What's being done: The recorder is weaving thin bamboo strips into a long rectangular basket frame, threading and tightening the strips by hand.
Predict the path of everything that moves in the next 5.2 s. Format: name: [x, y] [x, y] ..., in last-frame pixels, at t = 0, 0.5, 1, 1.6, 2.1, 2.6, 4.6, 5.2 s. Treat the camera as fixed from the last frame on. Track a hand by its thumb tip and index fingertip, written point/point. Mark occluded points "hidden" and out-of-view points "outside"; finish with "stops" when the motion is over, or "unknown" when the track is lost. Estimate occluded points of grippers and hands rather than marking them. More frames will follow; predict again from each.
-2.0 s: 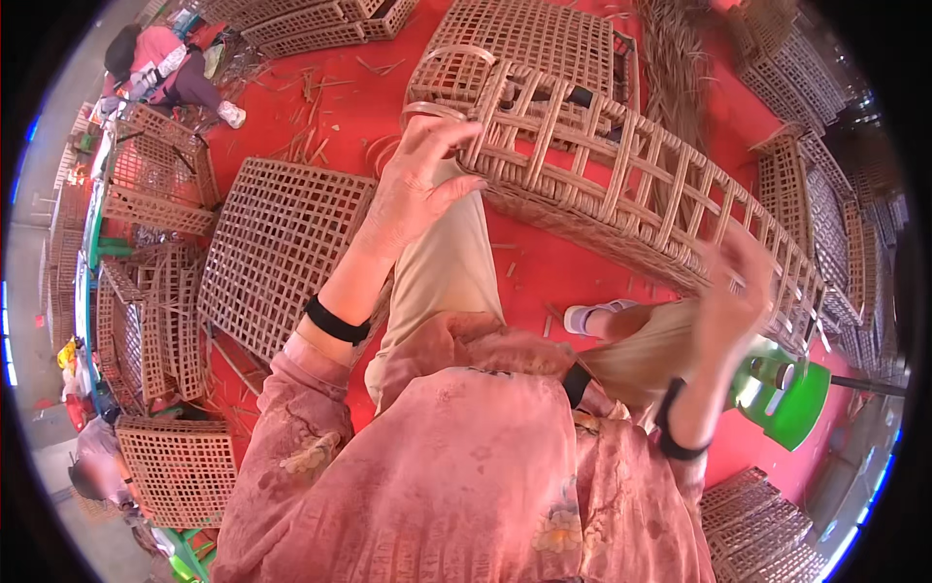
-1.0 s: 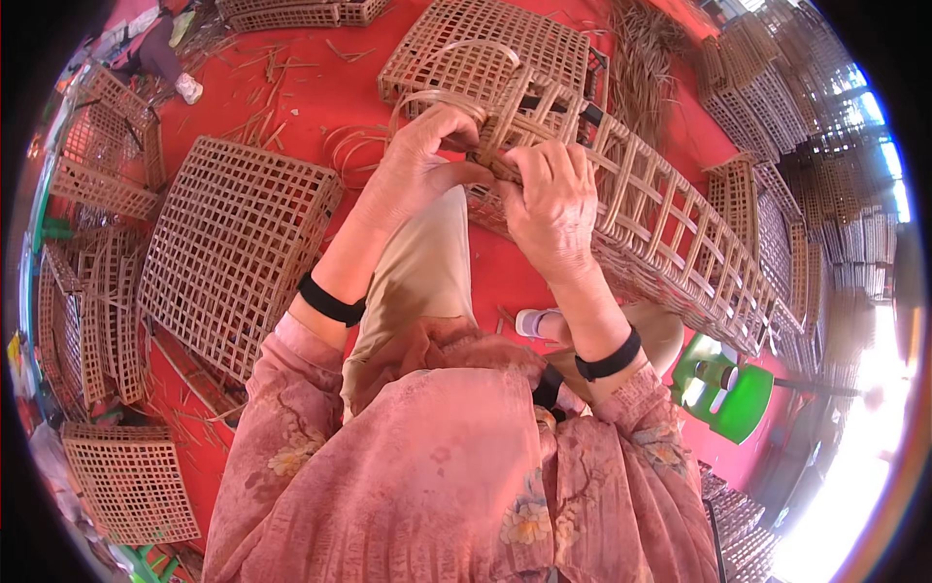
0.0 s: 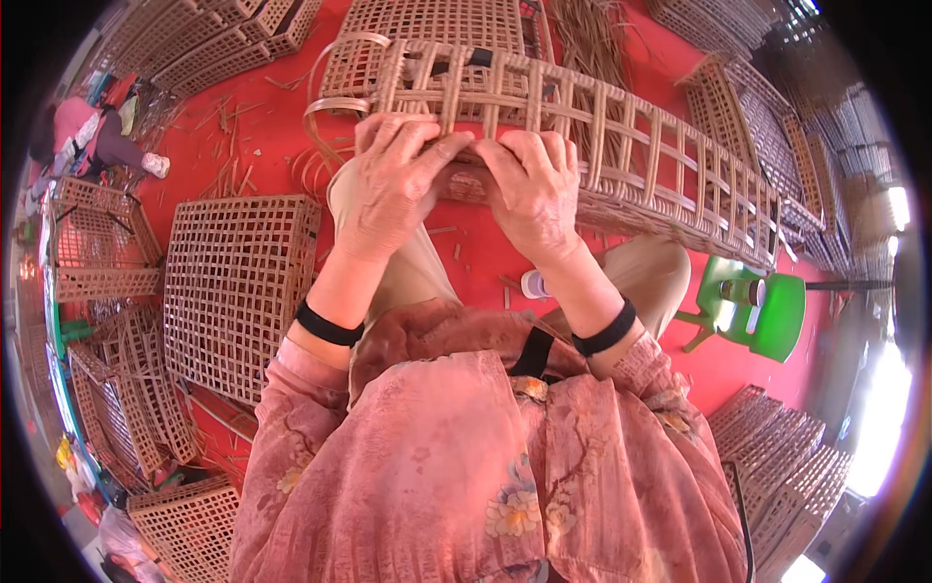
long rectangular woven basket frame: [590, 143] [595, 143] [616, 150] [623, 152] [634, 148] [630, 147] [627, 154] [582, 141]
left hand: [437, 166]/[466, 136] [505, 185]/[522, 142] [521, 191]/[538, 157] [528, 149]/[543, 119] [597, 185]/[624, 150] [619, 186]/[642, 165] [683, 224]/[706, 208] [702, 238]/[712, 223]
right hand: [490, 168]/[479, 146] [552, 189]/[553, 157] [580, 193]/[590, 162] [578, 165]/[584, 144] [645, 205]/[666, 179] [639, 201]/[666, 179] [738, 267]/[755, 247] [726, 257]/[739, 226]

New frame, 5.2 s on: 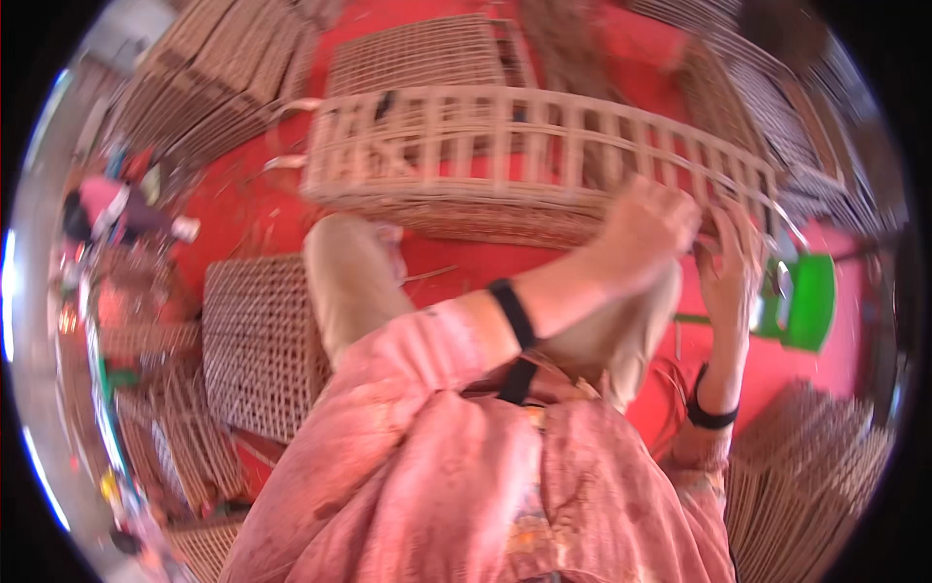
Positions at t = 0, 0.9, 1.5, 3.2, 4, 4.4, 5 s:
long rectangular woven basket frame: [539, 157] [560, 164] [529, 178] [430, 200] [430, 200] [505, 180] [532, 175]
thin bamboo strip: [277, 163] [277, 163] [281, 228] [261, 305] [221, 335] [213, 310] [222, 273]
left hand: [678, 233]/[688, 213] [317, 250]/[318, 237] [340, 216]/[334, 192] [243, 319]/[247, 317] [325, 296]/[323, 294] [301, 248]/[295, 257] [320, 212]/[314, 196]
right hand: [721, 248]/[726, 209] [722, 239]/[734, 216] [731, 247]/[741, 226] [532, 137]/[511, 134] [371, 240]/[375, 238] [376, 214]/[387, 205] [407, 197]/[416, 200]

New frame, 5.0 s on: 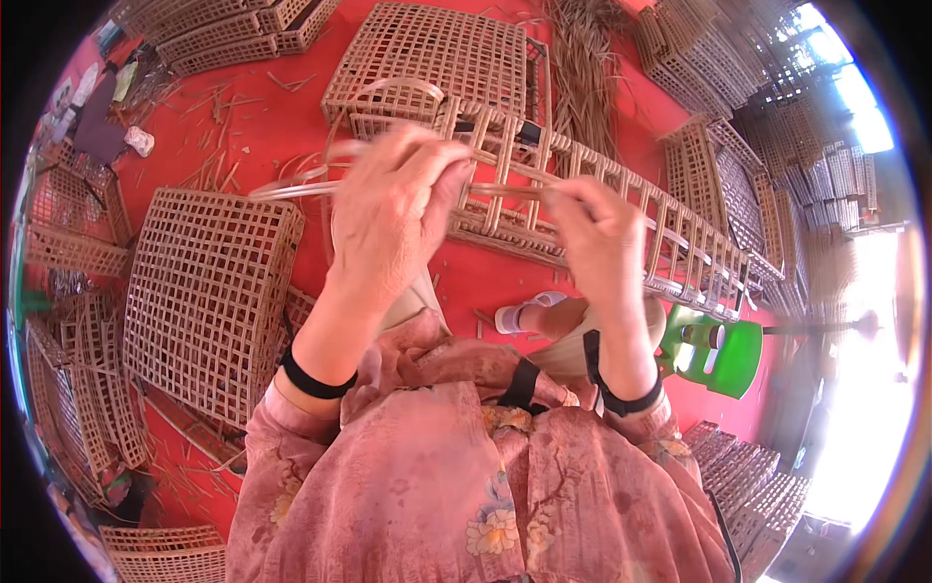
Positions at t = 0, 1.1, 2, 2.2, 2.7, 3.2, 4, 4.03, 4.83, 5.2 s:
long rectangular woven basket frame: [600, 201] [600, 201] [600, 201] [604, 217] [635, 229] [617, 227] [618, 219] [619, 218] [560, 212] [560, 212]
thin bamboo strip: [291, 189] [314, 159] [290, 164] [277, 167] [296, 163] [303, 163] [325, 144] [328, 140] [376, 155] [394, 169]
left hand: [465, 170]/[458, 149] [567, 205]/[571, 191] [624, 233]/[629, 218] [590, 234]/[598, 211] [646, 245]/[653, 230] [646, 249]/[652, 235] [488, 232]/[522, 204] [486, 225]/[520, 199] [384, 171]/[408, 133] [595, 265]/[592, 257]
right hand: [551, 195]/[548, 199] [610, 225]/[600, 237] [654, 248]/[642, 251] [627, 252]/[619, 253] [681, 266]/[675, 271] [662, 263]/[656, 269] [672, 262]/[672, 259] [671, 260]/[671, 256] [643, 279]/[647, 280] [640, 279]/[641, 275]

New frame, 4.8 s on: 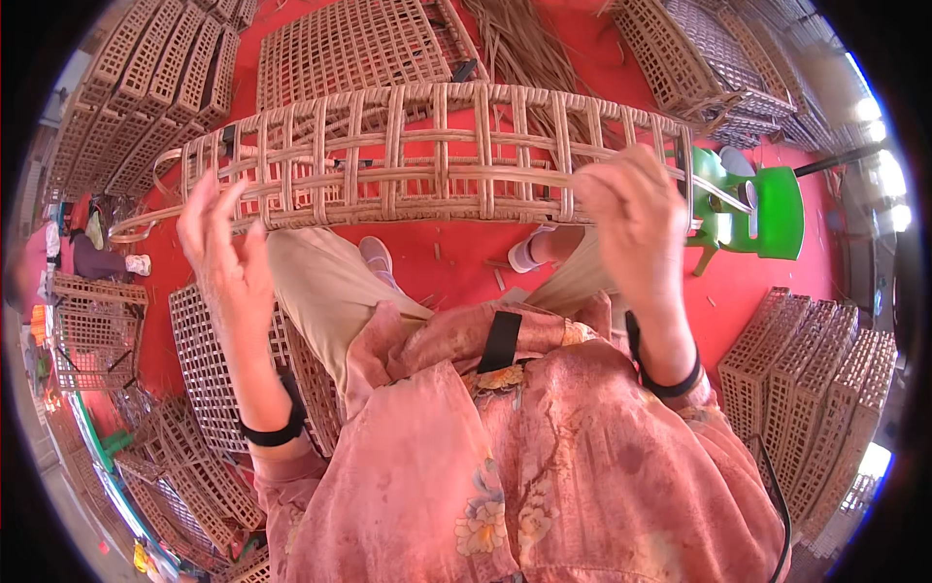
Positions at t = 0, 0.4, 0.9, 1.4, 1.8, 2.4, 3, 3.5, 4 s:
long rectangular woven basket frame: [440, 153] [440, 153] [456, 146] [475, 146] [476, 145] [495, 151] [421, 157] [411, 158] [402, 153]
thin bamboo strip: [291, 187] [320, 185] [320, 184] [341, 189] [347, 188] [367, 188] [318, 180] [447, 159] [430, 154]
left hand: [261, 221]/[254, 183] [489, 195]/[486, 186] [492, 181]/[477, 183] [562, 177]/[560, 163] [592, 182]/[591, 171] [625, 187]/[628, 171] [670, 205]/[667, 187] [246, 168]/[237, 165] [197, 163]/[222, 160]
right hand: [564, 181]/[571, 179] [551, 185]/[557, 177] [525, 177]/[540, 185] [617, 187]/[617, 199] [614, 195]/[614, 194] [668, 195]/[662, 195] [690, 200]/[684, 207] [776, 234]/[770, 242] [716, 194]/[701, 188]

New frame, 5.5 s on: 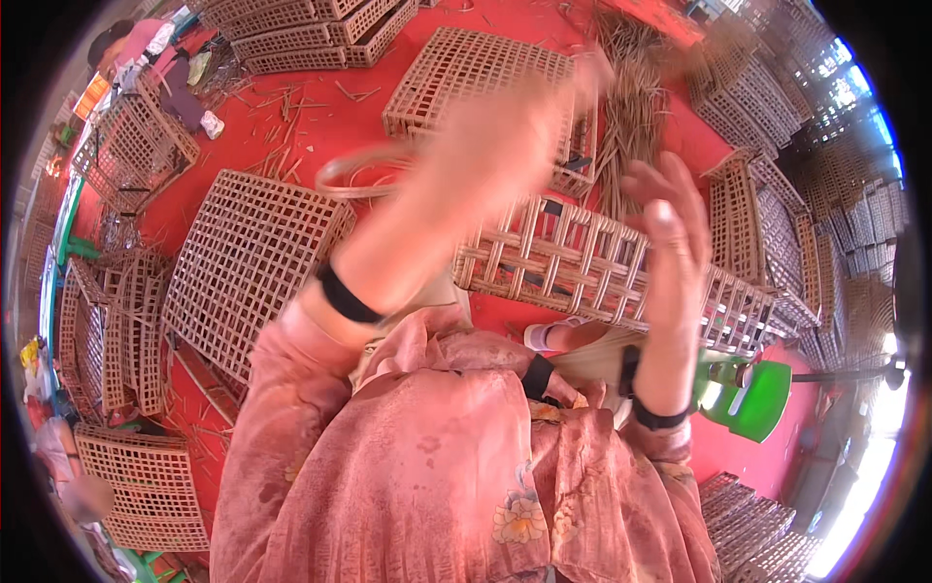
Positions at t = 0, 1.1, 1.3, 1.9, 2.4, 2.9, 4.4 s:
thin bamboo strip: [338, 178] [334, 301] [363, 261] [340, 236] [365, 214] [373, 226] [471, 226]
left hand: [548, 121]/[572, 101] [483, 270]/[488, 252] [458, 270]/[462, 263] [463, 225]/[449, 228] [471, 210]/[464, 206] [562, 250]/[564, 240] [611, 252]/[621, 233]
right hand: [658, 207]/[662, 165] [568, 247]/[537, 248] [555, 257]/[546, 253] [521, 238]/[531, 241] [516, 225]/[527, 233] [603, 252]/[603, 259] [640, 265]/[640, 269]

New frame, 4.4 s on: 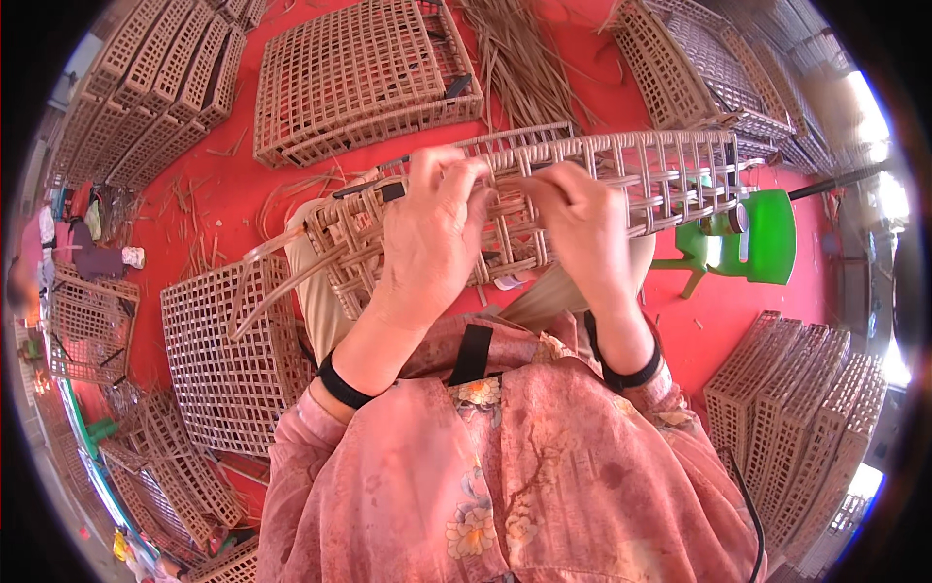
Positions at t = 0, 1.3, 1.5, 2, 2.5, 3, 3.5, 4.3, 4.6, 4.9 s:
long rectangular woven basket frame: [517, 211] [565, 201] [570, 200] [560, 208] [573, 205] [568, 202] [577, 202] [519, 210] [513, 186] [442, 135]
thin bamboo strip: [277, 296] [608, 192] [617, 192] [590, 167] [634, 159] [632, 151] [633, 155] [306, 308] [312, 272] [251, 164]
left hand: [480, 192]/[478, 166] [620, 194]/[610, 188] [617, 199]/[604, 198] [586, 167]/[556, 174] [635, 149]/[622, 134] [624, 149]/[617, 139] [625, 152]/[621, 144] [362, 327]/[341, 324] [367, 271]/[343, 244] [263, 195]/[263, 179]
right hand: [530, 183]/[535, 185] [641, 153]/[625, 159] [641, 153]/[624, 157] [618, 169]/[605, 172] [670, 159]/[658, 160] [668, 158]/[655, 165] [650, 154]/[640, 174] [675, 150]/[675, 147] [673, 127]/[677, 135] [628, 103]/[623, 111]

